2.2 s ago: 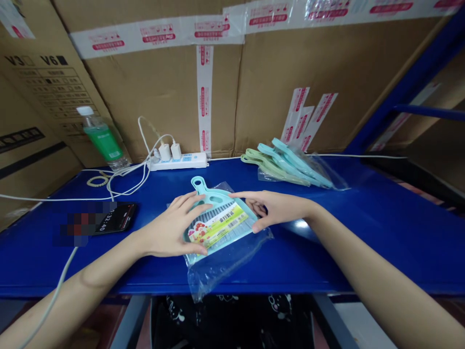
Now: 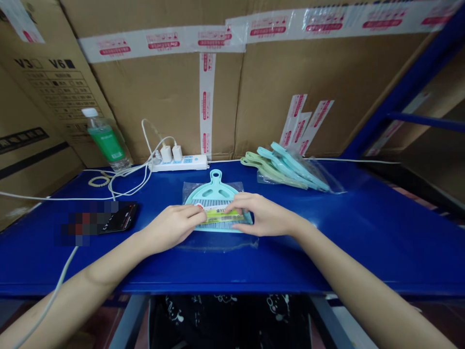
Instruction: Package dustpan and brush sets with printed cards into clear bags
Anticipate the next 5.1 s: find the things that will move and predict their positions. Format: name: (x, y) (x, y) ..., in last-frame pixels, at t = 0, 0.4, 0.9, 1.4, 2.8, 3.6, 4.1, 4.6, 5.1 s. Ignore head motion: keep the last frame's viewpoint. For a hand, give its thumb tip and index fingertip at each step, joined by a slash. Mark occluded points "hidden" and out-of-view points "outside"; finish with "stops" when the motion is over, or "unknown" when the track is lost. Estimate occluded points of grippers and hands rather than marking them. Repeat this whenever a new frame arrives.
left hand: (199, 218)/(204, 223) (196, 219)/(203, 221) (196, 219)/(207, 220) (198, 218)/(203, 220) (203, 221)/(205, 224) (202, 223)/(208, 224) (203, 223)/(206, 224) (208, 229)/(207, 225) (203, 224)/(208, 223)
right hand: (233, 227)/(225, 219) (245, 220)/(240, 223) (252, 223)/(247, 222) (245, 222)/(249, 222) (254, 223)/(255, 222) (255, 224)/(254, 221) (254, 225)/(254, 222) stops

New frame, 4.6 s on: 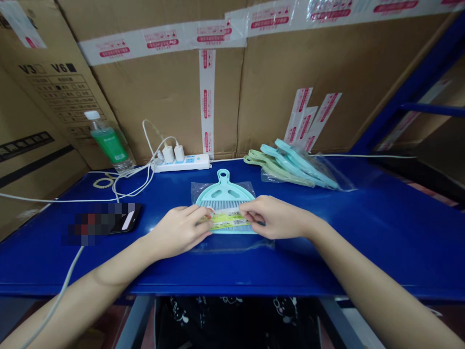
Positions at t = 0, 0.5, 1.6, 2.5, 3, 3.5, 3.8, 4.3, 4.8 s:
left hand: (211, 230)/(210, 226) (206, 224)/(211, 223) (209, 230)/(213, 228) (207, 232)/(211, 234) (211, 259)/(216, 236) (201, 243)/(217, 237) (202, 240)/(216, 237) (205, 240)/(216, 237) (208, 242)/(215, 238)
right hand: (258, 225)/(257, 222) (255, 225)/(257, 223) (249, 227)/(245, 234) (241, 226)/(241, 228) (242, 232)/(244, 225) (247, 234)/(257, 221) (249, 232)/(257, 219) (252, 230)/(258, 221) (255, 231)/(258, 220)

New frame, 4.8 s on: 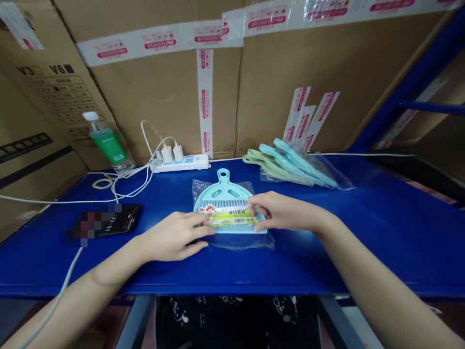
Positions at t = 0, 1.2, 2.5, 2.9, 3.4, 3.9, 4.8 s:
left hand: (208, 242)/(215, 237) (211, 233)/(206, 237) (209, 218)/(206, 225) (207, 217)/(205, 220) (204, 213)/(202, 216) (204, 213)/(203, 218) (203, 214)/(206, 216)
right hand: (254, 230)/(258, 219) (255, 232)/(256, 220) (247, 221)/(256, 223) (245, 226)/(257, 225) (247, 226)/(263, 228) (249, 227)/(271, 234) (248, 224)/(261, 228)

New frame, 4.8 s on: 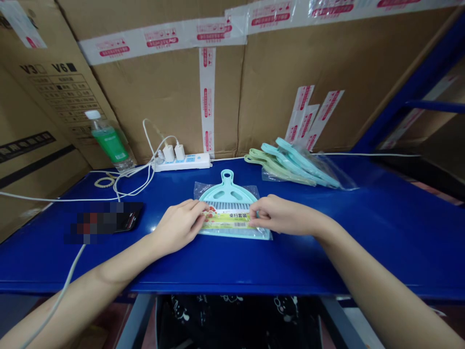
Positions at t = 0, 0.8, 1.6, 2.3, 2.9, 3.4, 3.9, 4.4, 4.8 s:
left hand: (204, 214)/(207, 215) (205, 217)/(223, 221) (208, 220)/(227, 220) (197, 217)/(214, 221) (186, 211)/(196, 222) (196, 213)/(197, 219) (199, 214)/(200, 217) (208, 225)/(222, 222) (201, 223)/(214, 224)
right hand: (249, 224)/(263, 228) (256, 222)/(265, 222) (240, 225)/(231, 229) (250, 226)/(258, 237) (253, 216)/(265, 228) (258, 219)/(266, 220) (247, 217)/(249, 221) (246, 220)/(229, 226) (262, 218)/(242, 227)

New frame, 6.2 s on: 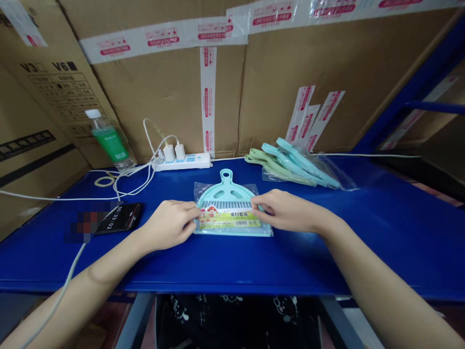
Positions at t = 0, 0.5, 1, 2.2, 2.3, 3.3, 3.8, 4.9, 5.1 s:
left hand: (191, 218)/(197, 224) (193, 217)/(198, 222) (201, 225)/(216, 222) (190, 216)/(203, 222) (189, 217)/(197, 223) stops
right hand: (254, 211)/(267, 216) (250, 214)/(264, 215) (240, 214)/(255, 215) (268, 223)/(268, 216) (267, 223)/(268, 216) (255, 217)/(269, 216) (252, 201)/(268, 205) (260, 196)/(266, 204) (258, 195)/(265, 205)

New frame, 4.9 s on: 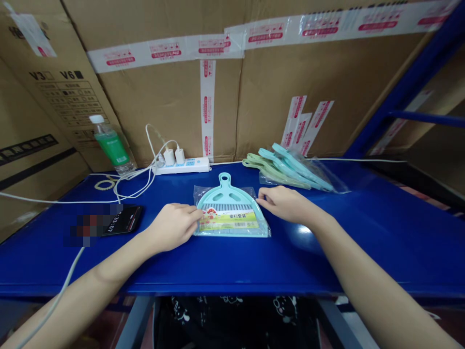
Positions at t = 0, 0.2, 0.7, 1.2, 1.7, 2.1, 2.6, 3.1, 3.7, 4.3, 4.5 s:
light blue dustpan and brush set with printed card in clear bag: (227, 210) (227, 210) (228, 210) (227, 211) (227, 208) (229, 207) (231, 205) (231, 204) (231, 200) (228, 197) (227, 197)
left hand: (193, 219)/(196, 224) (193, 218)/(195, 225) (193, 220)/(197, 224) (194, 220)/(197, 223) (196, 221)/(203, 223) (197, 225)/(209, 224) (198, 229)/(205, 231) (197, 230)/(206, 230) (198, 232)/(217, 226) (197, 229)/(213, 223) (198, 229)/(213, 223)
right hand: (257, 199)/(263, 207) (256, 197)/(263, 207) (252, 202)/(267, 210) (258, 208)/(268, 211) (256, 203)/(264, 209) (255, 203)/(258, 207) (256, 201)/(255, 204) (261, 204)/(252, 194) (260, 190)/(252, 179) (255, 182)/(249, 176) (250, 186)/(249, 174)

